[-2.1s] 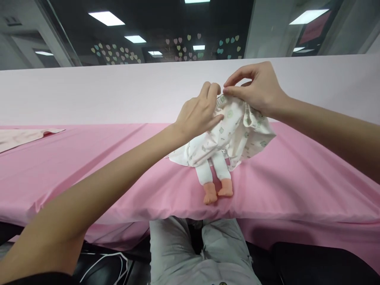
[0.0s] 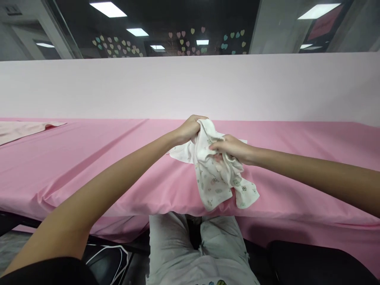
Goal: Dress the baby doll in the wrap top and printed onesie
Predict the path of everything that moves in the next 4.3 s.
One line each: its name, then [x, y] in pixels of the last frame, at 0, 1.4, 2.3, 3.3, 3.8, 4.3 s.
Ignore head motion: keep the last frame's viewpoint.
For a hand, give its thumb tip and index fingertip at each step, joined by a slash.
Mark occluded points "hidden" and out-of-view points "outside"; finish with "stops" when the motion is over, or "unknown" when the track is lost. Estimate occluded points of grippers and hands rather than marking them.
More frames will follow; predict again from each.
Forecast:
printed white baby pants: [217, 168] [223, 167] [234, 155] [215, 161] [212, 166] [214, 173]
baby doll: [217, 158] [217, 158] [202, 151] hidden hidden [201, 149]
right hand: [211, 150]/[214, 149] [219, 150]/[214, 146] [248, 145]/[238, 140] [197, 138]/[190, 129] [202, 140]/[199, 135] [203, 157]/[200, 154]

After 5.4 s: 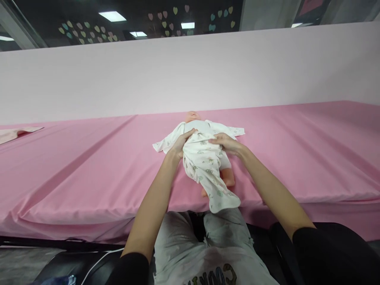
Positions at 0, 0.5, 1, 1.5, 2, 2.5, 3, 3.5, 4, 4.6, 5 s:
printed white baby pants: [205, 162] [208, 163] [208, 160] [208, 160] [208, 161] [208, 161] [208, 161] [208, 161] [208, 157] stops
left hand: [197, 130]/[204, 133] [203, 139]/[207, 137] [200, 142]/[201, 128] [202, 138]/[206, 132] [203, 138]/[207, 134] [203, 138]/[207, 134] [203, 138]/[207, 135] [203, 139]/[207, 136] [203, 142]/[206, 133] [205, 145]/[209, 136] [203, 139]/[207, 135]
right hand: [208, 142]/[211, 144] [208, 142]/[206, 137] [210, 143]/[206, 135] [214, 134]/[212, 130] [219, 130]/[222, 123] [222, 129]/[224, 127] [223, 129]/[223, 127] [223, 130]/[223, 128] [211, 136]/[209, 132] [212, 138]/[210, 126] [209, 140]/[207, 133]

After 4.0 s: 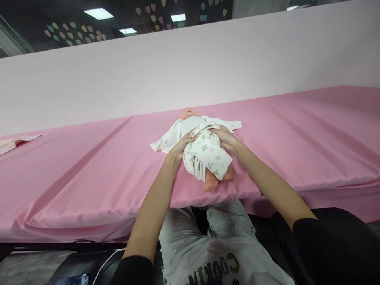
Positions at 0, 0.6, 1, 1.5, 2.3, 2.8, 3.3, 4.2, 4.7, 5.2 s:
printed white baby pants: [206, 153] [206, 150] [207, 151] [206, 151] [208, 153] [209, 152] [205, 151] [212, 152] [203, 142] [202, 146]
left hand: [199, 138]/[202, 129] [201, 141]/[206, 132] [200, 135]/[204, 130] [198, 140]/[203, 132] [203, 134]/[202, 132] [203, 134]/[205, 136] [191, 127]/[196, 135] [209, 140]/[209, 139] [195, 128]/[192, 120] [197, 130]/[194, 119]
right hand: [207, 131]/[205, 127] [208, 133]/[205, 121] [205, 135]/[203, 128] [208, 137]/[205, 130] [207, 129]/[211, 133] [219, 131]/[213, 127] [215, 152]/[206, 139] [212, 130]/[212, 117] [211, 127]/[206, 118] [211, 133]/[207, 120]

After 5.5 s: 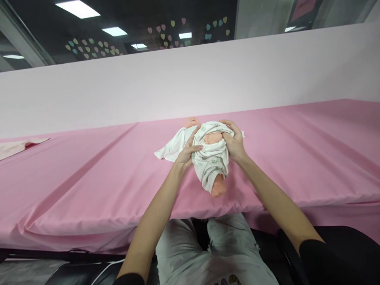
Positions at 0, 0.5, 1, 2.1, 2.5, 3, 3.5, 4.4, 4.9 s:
printed white baby pants: [211, 154] [218, 157] [229, 161] [216, 158] [216, 158] [217, 161] [216, 162] [210, 163] [210, 162]
baby doll: [206, 144] [205, 144] [205, 145] [199, 140] stops
left hand: [206, 147]/[202, 126] [212, 152]/[214, 150] [229, 162]/[225, 161] [194, 147]/[197, 148] [192, 135]/[181, 140] [182, 152]/[183, 152] [188, 152]/[188, 155] [183, 139]/[185, 134] [184, 139]/[181, 127]
right hand: [222, 134]/[220, 123] [237, 143]/[231, 128] [238, 151]/[227, 143] [212, 136]/[217, 138] [211, 136]/[221, 134] [210, 132]/[218, 134] [216, 136]/[220, 137] [211, 133]/[212, 136] [210, 131]/[213, 132]

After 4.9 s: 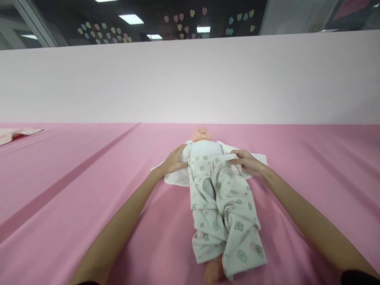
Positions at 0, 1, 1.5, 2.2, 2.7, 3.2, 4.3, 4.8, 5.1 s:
printed white baby pants: [223, 207] [221, 197] [221, 198] [221, 198] [222, 197] [215, 194] [216, 203] stops
baby doll: [211, 170] [211, 170] [211, 170] [211, 170] [212, 168] [209, 166] [209, 160] stops
white baby wrap top: [186, 165] [186, 165] [186, 165] [186, 165] [186, 165] [186, 165] [185, 155] [182, 151] [207, 145]
left hand: [190, 164]/[188, 144] [187, 150]/[186, 150] [195, 149]/[196, 146] [190, 162]/[186, 161] [189, 166]/[188, 164] [188, 159]/[188, 157] [186, 144]/[186, 139] [186, 136]/[184, 141] [202, 140]/[201, 141]
right hand: [229, 163]/[232, 162] [221, 144]/[224, 148] [220, 146]/[219, 147] [218, 145]/[223, 150] [230, 158]/[223, 151] [225, 160]/[221, 154] [225, 145]/[226, 146] [235, 147]/[234, 144] [236, 140]/[231, 135]

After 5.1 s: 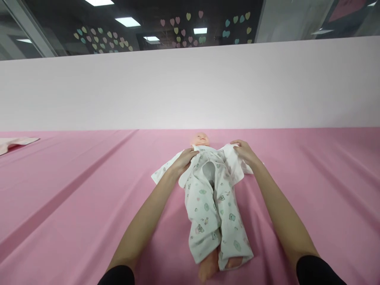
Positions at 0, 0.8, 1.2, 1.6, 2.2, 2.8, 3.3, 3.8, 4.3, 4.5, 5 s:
white baby wrap top: [205, 158] [206, 166] [204, 167] [203, 164] [206, 169] stops
left hand: [201, 153]/[199, 153] [213, 161]/[211, 163] [215, 169]/[215, 168] [215, 166]/[216, 170] [202, 149]/[203, 148] [201, 150]/[204, 147] [200, 150]/[204, 149] [201, 150]/[204, 148] [200, 150]/[203, 149] [201, 150]/[203, 149] [201, 150]/[200, 146]
right hand: [235, 150]/[230, 144] [209, 152]/[207, 148] [208, 153]/[213, 157] [208, 149]/[204, 148] [208, 150]/[202, 152] [208, 152]/[204, 152] [209, 144]/[206, 145] [207, 149]/[205, 150] [206, 149]/[202, 149] [207, 147]/[204, 152] [206, 151]/[204, 151]

